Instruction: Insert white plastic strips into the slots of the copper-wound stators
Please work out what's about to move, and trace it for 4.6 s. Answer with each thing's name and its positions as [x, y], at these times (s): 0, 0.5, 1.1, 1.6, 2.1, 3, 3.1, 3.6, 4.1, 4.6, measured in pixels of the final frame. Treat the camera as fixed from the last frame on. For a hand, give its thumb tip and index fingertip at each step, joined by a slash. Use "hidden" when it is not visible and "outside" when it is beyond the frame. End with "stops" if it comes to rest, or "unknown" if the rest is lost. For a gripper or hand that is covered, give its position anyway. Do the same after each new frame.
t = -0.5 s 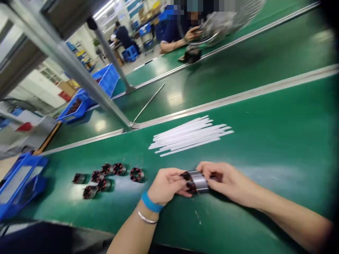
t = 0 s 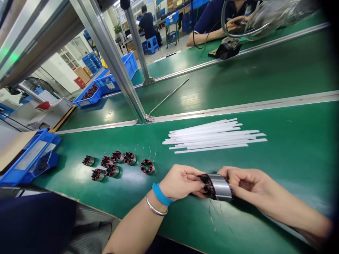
copper-wound stator: [216, 188] [205, 177] [198, 174] [207, 177] [216, 185] [214, 190] [214, 189] [207, 183] [209, 179] [217, 186]
white plastic strip: hidden [237, 188] [277, 213] [282, 211] [275, 208] [264, 203] [263, 203] [287, 226] [290, 230] [270, 221]
white plastic strip: hidden hidden [220, 160] [248, 181] [236, 184] [249, 191] [251, 191] [254, 197] [303, 220] hidden
white plastic strip: hidden hidden hidden hidden hidden hidden hidden [246, 163] [245, 191] [202, 181]
left hand: [209, 191]/[210, 177] [205, 184]/[203, 169] [201, 178]/[200, 166] [205, 183]/[211, 169] [208, 184]/[213, 172] [211, 190]/[215, 179] [211, 190]/[215, 179] [211, 187]/[210, 175] [210, 180]/[212, 172] [209, 190]/[213, 173]
right hand: [220, 183]/[241, 195] [206, 151]/[205, 152] [221, 162]/[214, 158] [234, 180]/[232, 186] [224, 184]/[224, 189] unknown

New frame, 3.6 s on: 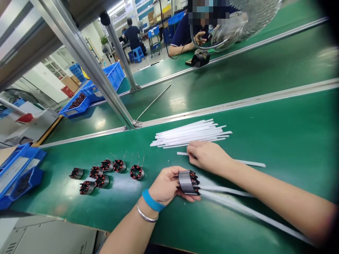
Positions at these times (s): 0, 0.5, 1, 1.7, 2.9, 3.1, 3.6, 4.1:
copper-wound stator: [188, 183] [190, 179] [199, 185] [207, 192] [188, 183] [188, 185] [185, 178] [198, 183]
white plastic strip: [254, 214] [258, 217] [244, 211] [238, 207] [269, 224] [262, 223] [262, 212] [248, 207]
white plastic strip: [228, 190] [266, 206] hidden hidden [270, 209] [268, 214] [262, 209] [249, 182]
white plastic strip: [222, 159] [221, 186] [187, 182] hidden [274, 198] [272, 204] [267, 187] hidden
white plastic strip: hidden hidden hidden hidden [187, 158] [195, 160] [220, 176] hidden
left hand: [193, 187]/[193, 175] [191, 180]/[195, 172] [193, 190]/[196, 173] [199, 194]/[198, 185] [196, 187]/[188, 168] [195, 188]/[184, 159] [189, 179]/[191, 171] [194, 190]/[194, 169]
right hand: [191, 154]/[191, 156] [220, 185]/[225, 190] [202, 184]/[207, 185] [201, 183]/[220, 192] [189, 158]/[189, 160] [191, 163]/[190, 161] [221, 176]/[225, 182] [200, 184]/[205, 181]

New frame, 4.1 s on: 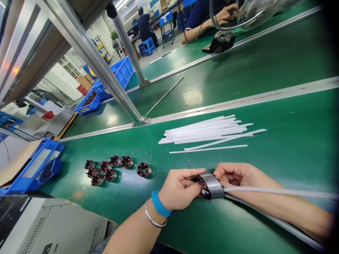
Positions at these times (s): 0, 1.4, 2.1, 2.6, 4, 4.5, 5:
copper-wound stator: [210, 186] [196, 180] [193, 179] [213, 188] [199, 183] [215, 186] [221, 189]
white plastic strip: [275, 222] [268, 215] [295, 208] [278, 192] [285, 153] [239, 141] [250, 141]
white plastic strip: [278, 192] [276, 174] [256, 153] [270, 149] hidden hidden hidden
white plastic strip: hidden [261, 178] [308, 176] hidden [308, 179] [286, 152] hidden
white plastic strip: hidden hidden [294, 213] hidden [298, 217] [288, 175] hidden
white plastic strip: [225, 140] [222, 139] [239, 175] [196, 183] [293, 229] hidden hidden
white plastic strip: [209, 149] [209, 149] [287, 205] hidden [252, 185] [268, 219] hidden
left hand: [205, 193]/[206, 171] [199, 182]/[195, 173] [204, 186]/[200, 170] [209, 192]/[209, 172] [208, 189]/[204, 173] [210, 196]/[211, 171] [209, 194]/[208, 182]
right hand: [213, 188]/[220, 185] [194, 151]/[193, 150] [232, 176]/[239, 183] unknown

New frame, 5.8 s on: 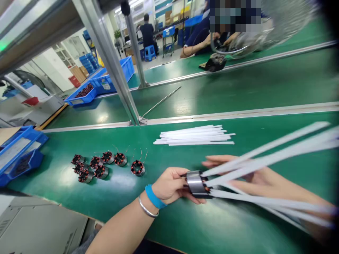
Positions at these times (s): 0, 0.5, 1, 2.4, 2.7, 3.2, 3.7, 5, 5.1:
copper-wound stator: [198, 184] [256, 141] hidden [272, 144] stops
copper-wound stator: [138, 168] [138, 168] [138, 168] [189, 177] [192, 181] [191, 189] [191, 191] [177, 177] [183, 178]
white plastic strip: [265, 148] [319, 105] hidden hidden hidden hidden hidden hidden hidden
white plastic strip: hidden hidden hidden [236, 208] [219, 197] [177, 184] hidden [251, 213] [253, 221]
white plastic strip: hidden hidden hidden hidden hidden hidden hidden [237, 203] [230, 201]
left hand: [198, 185]/[202, 183] [201, 184]/[194, 169] [144, 177]/[130, 158] [186, 189]/[185, 164] [185, 183]/[188, 168] [184, 189]/[188, 181] [184, 190]/[188, 183] [180, 178]/[181, 170] [180, 180]/[186, 170]
right hand: [222, 188]/[205, 164] [254, 146]/[262, 140] [184, 156]/[185, 151] [196, 179]/[198, 175] [194, 186]/[199, 181] [189, 186]/[196, 193] [196, 183]/[203, 190] [199, 181]/[201, 184] [195, 181]/[197, 183]

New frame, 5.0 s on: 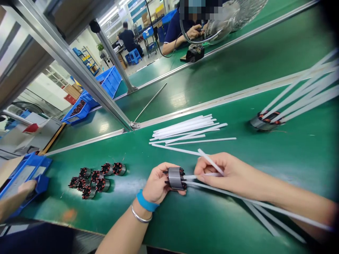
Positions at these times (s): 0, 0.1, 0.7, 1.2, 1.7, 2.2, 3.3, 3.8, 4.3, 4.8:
copper-wound stator: [176, 179] [181, 178] [190, 184] [192, 189] [179, 183] [183, 187] [196, 195] [179, 191] [182, 186] [191, 187]
white plastic strip: [254, 202] [258, 212] hidden hidden [237, 199] [238, 213] [227, 207] [243, 206] [248, 207] [252, 206]
white plastic strip: [212, 175] [211, 178] [179, 182] [186, 184] [195, 187] [204, 191] hidden [239, 210] [246, 212] hidden
white plastic strip: [238, 194] [232, 194] [214, 184] [209, 180] [221, 185] [213, 182] hidden hidden hidden hidden
white plastic strip: [180, 150] [180, 150] [180, 150] [180, 150] [180, 150] [180, 150] hidden [178, 151] [213, 180] [177, 182]
left hand: [177, 179]/[179, 170] [177, 181]/[183, 169] [184, 187]/[186, 171] [184, 190]/[188, 180] [183, 188]/[182, 178] [186, 189]/[186, 177] [191, 199]/[191, 186] [184, 199]/[176, 172] [186, 191]/[184, 175] [185, 195]/[190, 173]
right hand: [196, 179]/[200, 181] [193, 179]/[197, 181] [195, 182]/[199, 181] [193, 184]/[207, 188] [195, 163]/[199, 174] [197, 181]/[194, 188] [194, 182]/[211, 193] [168, 154]/[169, 153] [214, 183]/[216, 182] [201, 185]/[203, 185]

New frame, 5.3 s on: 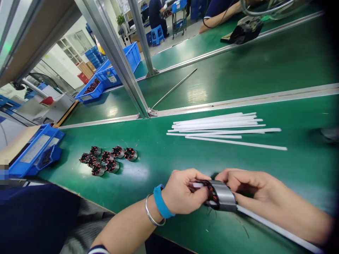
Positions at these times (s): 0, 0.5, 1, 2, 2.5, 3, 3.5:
copper-wound stator: [220, 195] [217, 197] [200, 185] [211, 184] [168, 212] [137, 173] [124, 156]
white plastic strip: [317, 225] [317, 215] [317, 204] [291, 197] hidden hidden hidden
white plastic strip: [236, 143] [236, 143] [227, 166] [196, 177] [184, 204] hidden hidden
bunch of copper-wound stators: [118, 157] [118, 157] [118, 157] [118, 157] [118, 157] [120, 159] [141, 166]
left hand: [209, 192]/[213, 184] [206, 195]/[214, 186] [212, 195]/[203, 177] [202, 188]/[209, 172] [168, 221]/[168, 194] unknown
right hand: [221, 191]/[240, 201] [217, 161]/[221, 160] [220, 163]/[220, 165] [220, 181]/[221, 182] unknown

